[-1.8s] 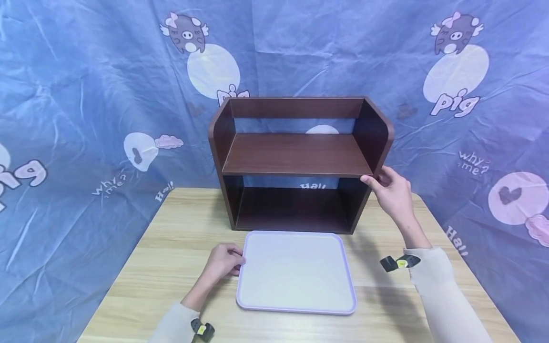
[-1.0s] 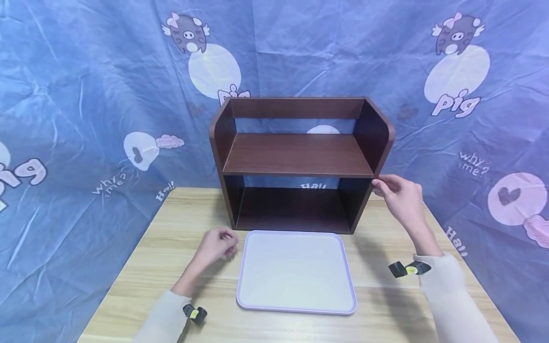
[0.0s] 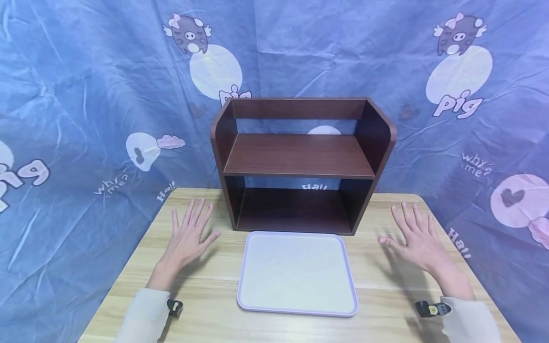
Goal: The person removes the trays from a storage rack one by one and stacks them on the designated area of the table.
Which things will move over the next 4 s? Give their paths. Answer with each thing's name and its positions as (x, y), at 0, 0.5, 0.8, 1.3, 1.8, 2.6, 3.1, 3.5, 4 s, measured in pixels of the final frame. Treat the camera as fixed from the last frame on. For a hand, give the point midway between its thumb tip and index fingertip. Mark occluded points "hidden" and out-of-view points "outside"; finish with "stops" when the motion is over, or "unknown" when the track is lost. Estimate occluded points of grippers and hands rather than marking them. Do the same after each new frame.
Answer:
lavender plastic tray: (297, 272) (297, 272) (297, 272) (297, 272) (297, 272) (297, 272) (294, 269) (293, 272) (310, 238)
left hand: (217, 222) (214, 229) stops
right hand: (397, 224) (397, 226) (398, 227) (396, 228) (395, 228) (385, 229) (352, 265) (348, 259) (350, 268)

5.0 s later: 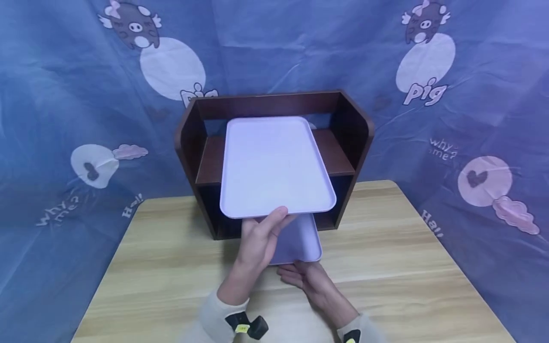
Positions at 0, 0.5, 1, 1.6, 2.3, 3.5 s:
lavender plastic tray: (287, 232) (288, 229) (283, 227) (279, 229) (275, 228) (274, 223)
left hand: (284, 200) (285, 195) (270, 215) (251, 252) (247, 250) (237, 197)
right hand: (297, 263) (294, 263) (295, 261) (292, 263) (290, 264) (336, 198)

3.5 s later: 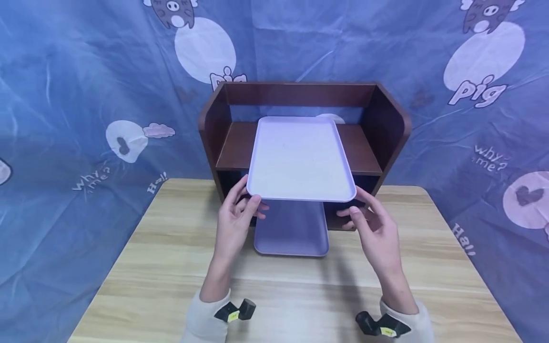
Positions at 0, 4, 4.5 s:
left hand: (257, 186) (200, 202) (223, 212)

